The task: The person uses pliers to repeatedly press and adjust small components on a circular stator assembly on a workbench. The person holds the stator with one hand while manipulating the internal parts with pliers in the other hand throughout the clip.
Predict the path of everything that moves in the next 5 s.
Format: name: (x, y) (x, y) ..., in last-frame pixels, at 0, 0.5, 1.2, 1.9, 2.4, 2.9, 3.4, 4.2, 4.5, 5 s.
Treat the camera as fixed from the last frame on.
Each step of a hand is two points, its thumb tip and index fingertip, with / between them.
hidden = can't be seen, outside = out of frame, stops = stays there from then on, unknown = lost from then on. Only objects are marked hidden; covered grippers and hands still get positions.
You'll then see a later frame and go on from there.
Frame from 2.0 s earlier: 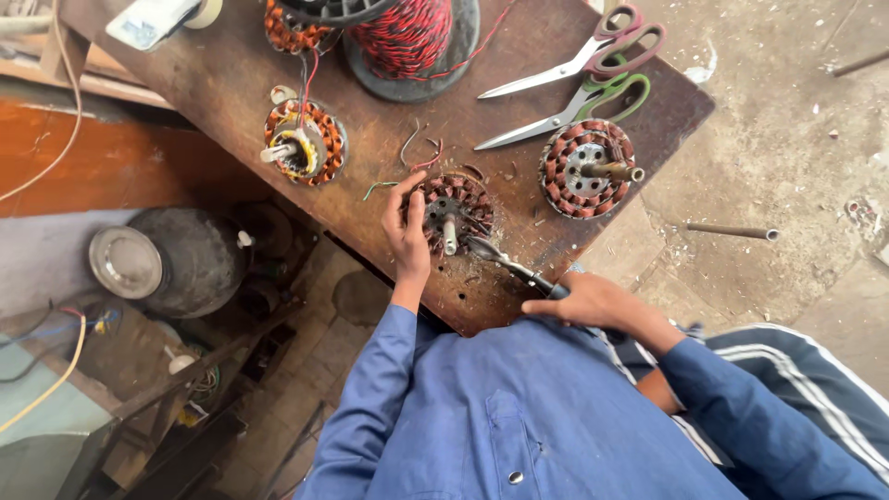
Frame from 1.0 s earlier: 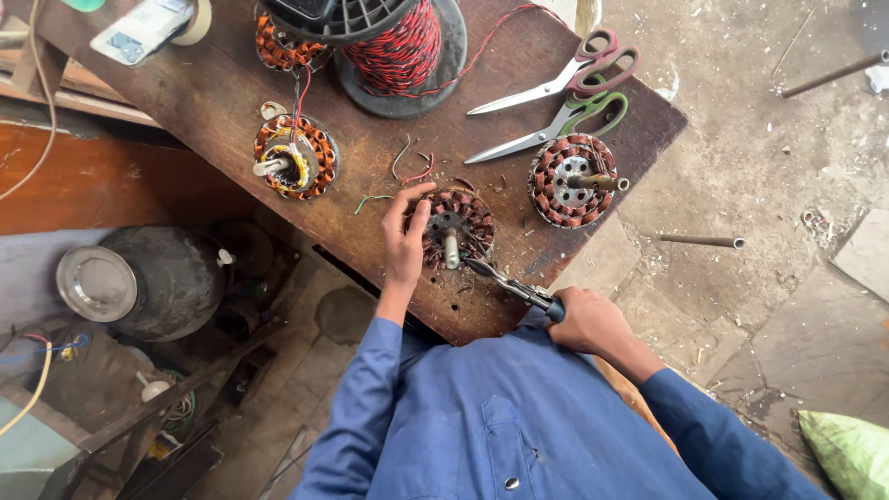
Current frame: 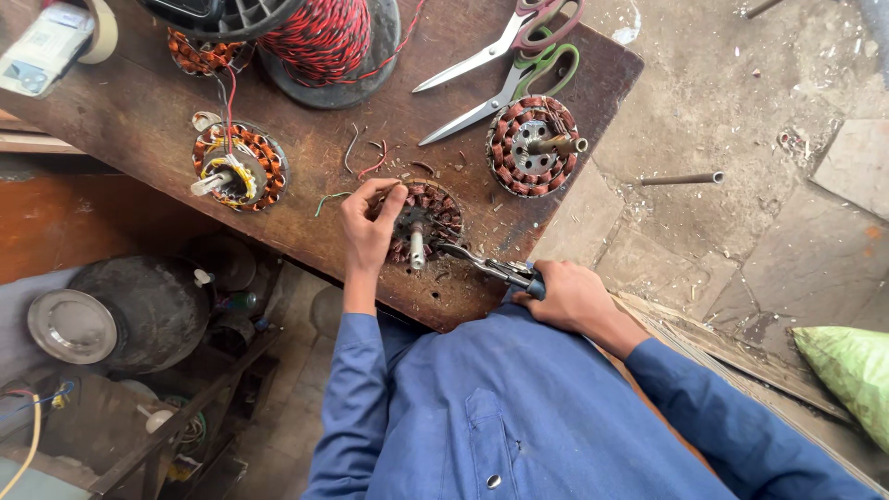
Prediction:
stator with dark brown windings: (421, 222) (420, 221) (417, 229) (417, 221) (415, 223) (415, 220) (410, 219) (401, 220) stops
left hand: (400, 187)/(402, 186) (400, 189)/(396, 187) (396, 191)/(393, 186) (393, 190)/(392, 189) (388, 189)/(388, 188) (383, 189)/(385, 188) stops
right hand: (512, 300)/(536, 290) (527, 298)/(539, 288) (531, 307)/(538, 290) (527, 305)/(550, 288) (516, 296)/(527, 291) (523, 295)/(534, 288) (514, 301)/(539, 287) (508, 305)/(533, 289) (489, 295)/(526, 253) (490, 294)/(535, 269)

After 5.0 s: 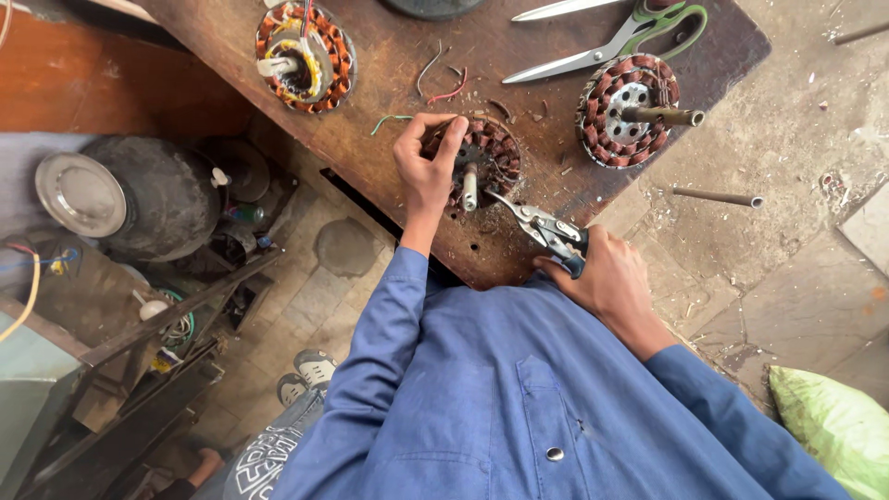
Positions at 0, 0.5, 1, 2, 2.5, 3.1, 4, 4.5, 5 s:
metal snips with dark handles: (547, 231) (548, 231) (550, 228) (564, 235) (581, 228) (581, 228) (576, 227) (565, 228) (557, 238)
stator with dark brown windings: (476, 160) (483, 156) (479, 160) (480, 160) (486, 158) (486, 152) (475, 148) (440, 66) (424, 66)
left hand: (463, 121)/(460, 122) (468, 122)/(464, 122) (462, 121)/(460, 120) (463, 124)/(464, 126) (468, 119)/(475, 117) (463, 113)/(471, 110) (455, 109)/(464, 107) (390, 57)/(396, 58) (375, 81)/(381, 77)
right hand: (539, 264)/(589, 251) (538, 261)/(587, 250) (547, 269)/(581, 270) (561, 281)/(590, 268) (570, 273)/(579, 257) (574, 273)/(587, 264) (574, 270)/(584, 273) (572, 272)/(583, 265) (570, 284)/(579, 255)

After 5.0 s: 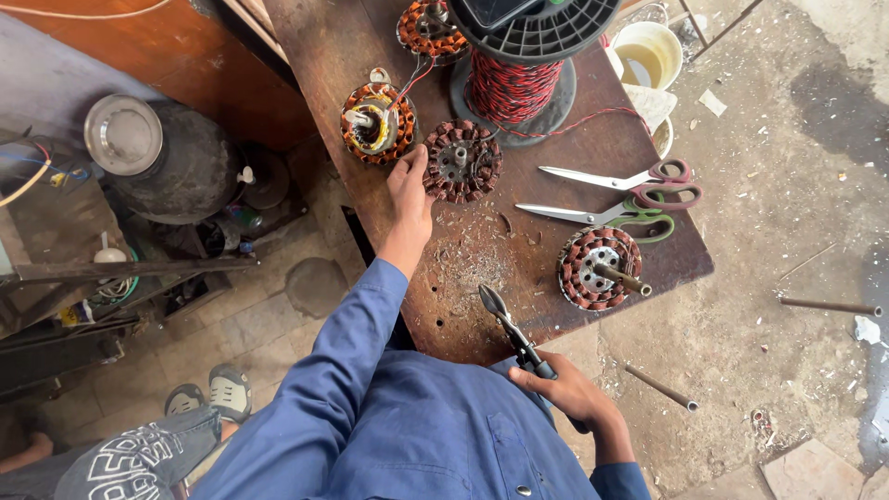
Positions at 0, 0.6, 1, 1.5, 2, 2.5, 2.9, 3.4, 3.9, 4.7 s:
metal snips with dark handles: (515, 335) (510, 344) (507, 346) (518, 348) (591, 358) (555, 350) (563, 346) (576, 348) (561, 344) (555, 346)
stator with reddish copper windings: (599, 268) (599, 268) (599, 268) (599, 268) (605, 264) (517, 255) (523, 256) stops
left hand: (421, 152)/(426, 153) (291, 201)/(368, 196) (343, 299)/(348, 231) (462, 251)/(456, 228) (650, 256)/(639, 276) (519, 221)/(521, 236) (528, 288)/(530, 216) (550, 348)/(557, 323) (576, 418)/(560, 411) (572, 447)/(574, 446)
right hand: (513, 376)/(529, 360) (516, 382)/(533, 357) (511, 386)/(524, 362) (520, 389)/(525, 366) (563, 395)/(569, 381) (553, 390)/(556, 386) (555, 384)/(559, 379) (561, 380)/(563, 394) (552, 380)/(551, 386) (541, 377)/(548, 386)

